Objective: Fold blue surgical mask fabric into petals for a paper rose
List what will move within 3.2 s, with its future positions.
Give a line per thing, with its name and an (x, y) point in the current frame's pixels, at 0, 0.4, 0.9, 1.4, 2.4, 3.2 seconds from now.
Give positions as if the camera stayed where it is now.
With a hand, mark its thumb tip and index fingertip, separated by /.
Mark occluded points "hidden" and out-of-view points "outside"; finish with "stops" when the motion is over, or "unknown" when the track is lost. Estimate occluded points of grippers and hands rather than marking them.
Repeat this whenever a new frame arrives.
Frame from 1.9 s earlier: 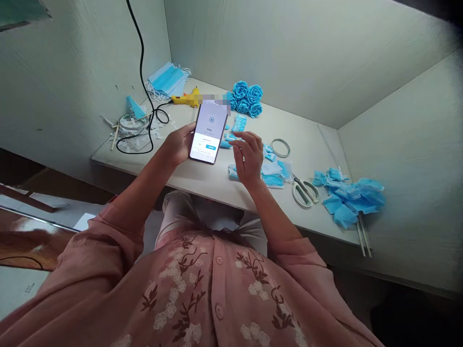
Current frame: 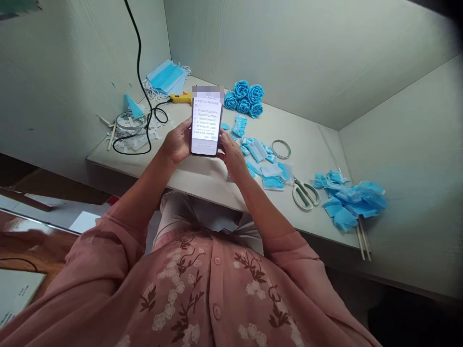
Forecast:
right hand: (222, 132)/(214, 127) (217, 152)/(212, 139) (223, 150)/(219, 138) (228, 147)/(226, 151) (221, 151)/(220, 126) (227, 159)/(224, 136)

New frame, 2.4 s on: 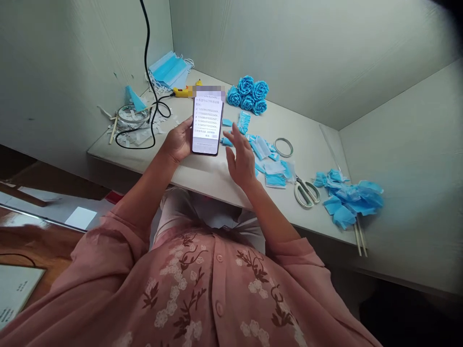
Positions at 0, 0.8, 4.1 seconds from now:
left hand: (195, 116)/(208, 113) (195, 118)/(207, 115) (210, 164)/(222, 148)
right hand: (227, 148)/(226, 123) (232, 157)/(230, 133) (296, 157)/(297, 138)

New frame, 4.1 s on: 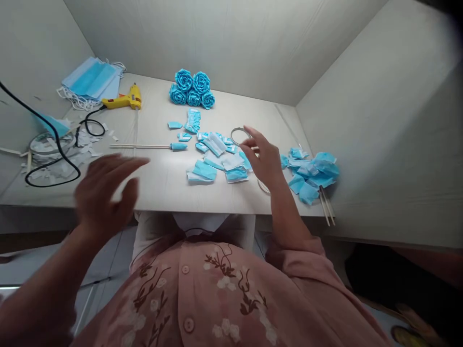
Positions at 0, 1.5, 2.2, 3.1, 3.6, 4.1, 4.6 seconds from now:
flat rectangular piece of blue mask fabric: (215, 145) (214, 137) (213, 138) (214, 135) (212, 120) (223, 121) (213, 122)
left hand: (139, 183)/(151, 161) (214, 140)/(208, 136) (208, 137)/(211, 111) (214, 131)/(206, 136) (204, 121)/(203, 126) (207, 124)/(206, 107) (203, 132)/(201, 104)
right hand: (244, 147)/(241, 127) (214, 132)/(221, 106) (217, 131)/(224, 104) (221, 127)/(226, 107) (234, 117)/(246, 102) (228, 122)/(236, 103) (230, 120)/(229, 106)

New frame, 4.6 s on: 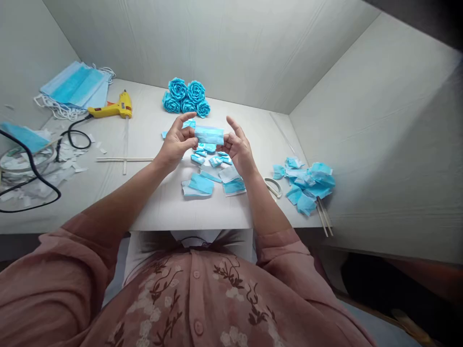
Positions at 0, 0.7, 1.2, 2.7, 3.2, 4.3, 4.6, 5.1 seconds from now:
flat rectangular piece of blue mask fabric: (209, 135) (204, 139) (208, 148) (213, 151) stops
thin roll of tape: (238, 146) (238, 146) (238, 146) (238, 146) (238, 146) (246, 137) (240, 141) (225, 179)
left hand: (198, 143)/(196, 115) (196, 138)/(189, 113) (201, 140)/(198, 116) (202, 232)/(229, 224) (213, 145)/(212, 141) (160, 154)/(163, 155) (183, 149)/(190, 134) (220, 169)/(217, 178)
right hand: (227, 132)/(225, 116) (214, 141)/(221, 118) (215, 141)/(218, 121) (224, 136)/(226, 119) (241, 127)/(195, 142) (246, 146)/(239, 135) (255, 142)/(252, 122) (240, 174)/(231, 148)

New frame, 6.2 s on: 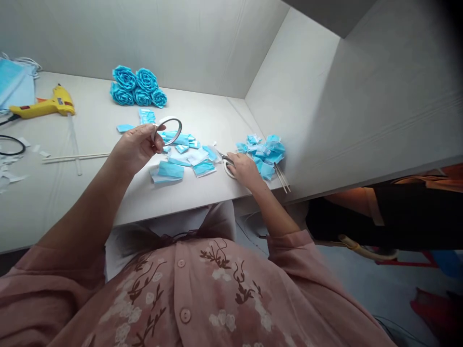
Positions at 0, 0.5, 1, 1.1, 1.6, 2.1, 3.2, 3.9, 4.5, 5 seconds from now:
thin roll of tape: (168, 131) (180, 145) (213, 126) (213, 128) (211, 130) stops
left hand: (159, 125)/(162, 131) (170, 139)/(169, 155) (189, 164)/(192, 162) (193, 168)/(197, 168) (213, 177)/(215, 167) (194, 140)/(199, 142) (160, 144)/(165, 144) (155, 139)/(163, 145) (128, 110)/(137, 110) (129, 137)/(135, 137)
right hand: (228, 167)/(225, 157) (186, 139)/(177, 139) (215, 130)/(210, 130) (220, 131)/(215, 129) (219, 138)/(218, 142) (222, 140)/(223, 142) unknown

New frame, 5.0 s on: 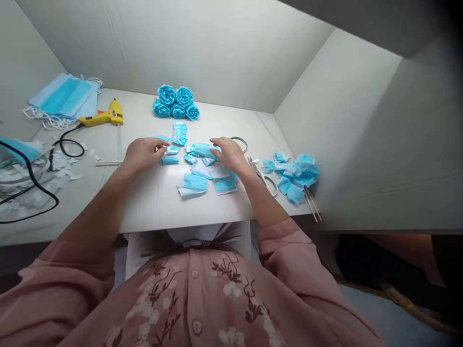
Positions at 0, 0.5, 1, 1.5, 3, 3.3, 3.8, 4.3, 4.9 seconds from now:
strip of folded blue petals: (179, 133) (179, 133) (180, 135) (170, 141) (172, 137) (167, 132) (166, 136) (162, 132) (167, 132)
left hand: (163, 147)/(168, 146) (157, 153)/(159, 156) (158, 150)/(162, 153) (161, 131)/(169, 136) (172, 143)/(171, 147) (168, 139)/(168, 143) (175, 146)/(172, 150) (171, 141)/(168, 147) (172, 140)/(171, 145)
right hand: (213, 149)/(209, 141) (206, 150)/(200, 141) (187, 128)/(186, 128) (169, 125)/(181, 125) (181, 136)/(184, 119) (179, 140)/(181, 122) (178, 139)/(182, 120) (182, 140)/(183, 122) (178, 142)/(180, 123)

